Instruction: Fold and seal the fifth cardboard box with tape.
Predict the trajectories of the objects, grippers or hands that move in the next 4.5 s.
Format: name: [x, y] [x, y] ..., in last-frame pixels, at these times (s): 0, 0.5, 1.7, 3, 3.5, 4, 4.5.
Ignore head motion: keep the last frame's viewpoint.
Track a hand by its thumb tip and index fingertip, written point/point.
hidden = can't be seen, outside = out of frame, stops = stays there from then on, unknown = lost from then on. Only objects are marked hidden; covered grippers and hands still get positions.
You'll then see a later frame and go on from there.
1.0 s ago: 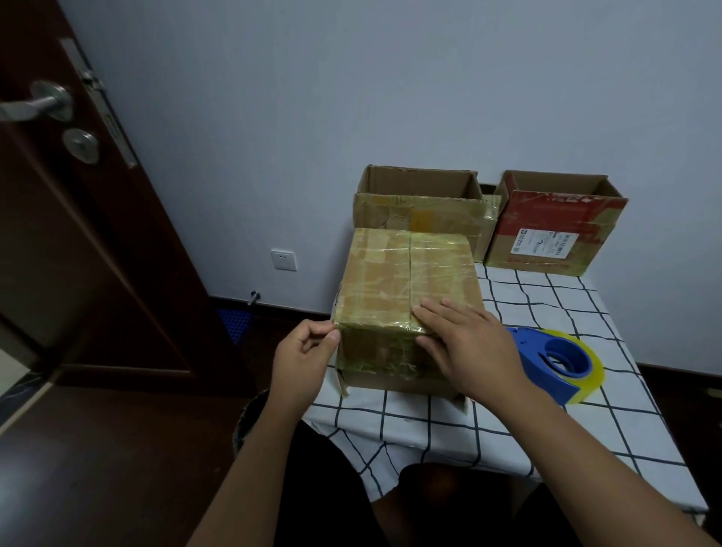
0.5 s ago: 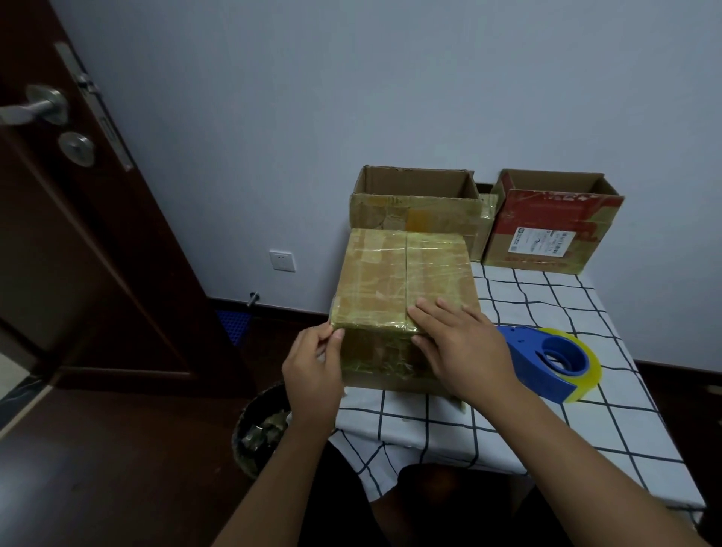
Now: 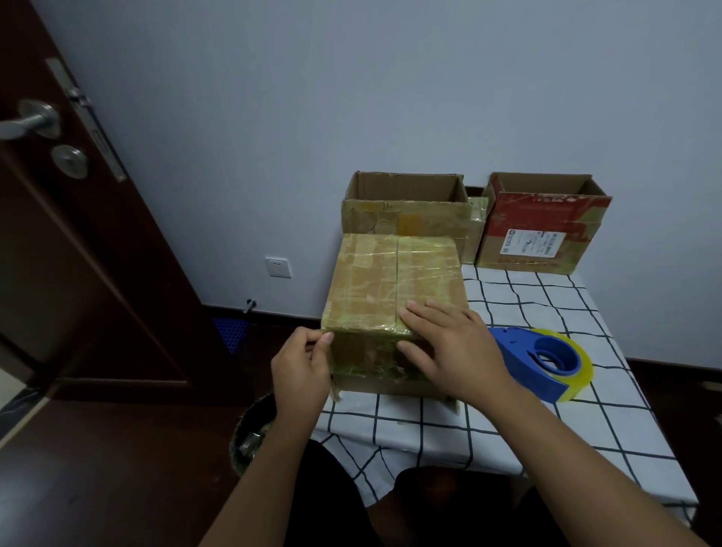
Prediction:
taped brown cardboard box with barcode: [393, 314] [399, 315] [620, 289] [548, 248] [541, 266] [534, 268] [535, 271]
left hand: [326, 334]/[327, 341] [343, 294]/[348, 306] [501, 290]/[502, 267] [507, 287]/[491, 265] [498, 302]/[490, 285] [503, 299]/[480, 283] [483, 385]/[449, 350]
right hand: [402, 337]/[401, 309] [449, 299]/[450, 292] outside/[670, 301] [611, 269]/[588, 265] [599, 287]/[579, 278] [601, 295]/[582, 305] [517, 369]/[534, 355]

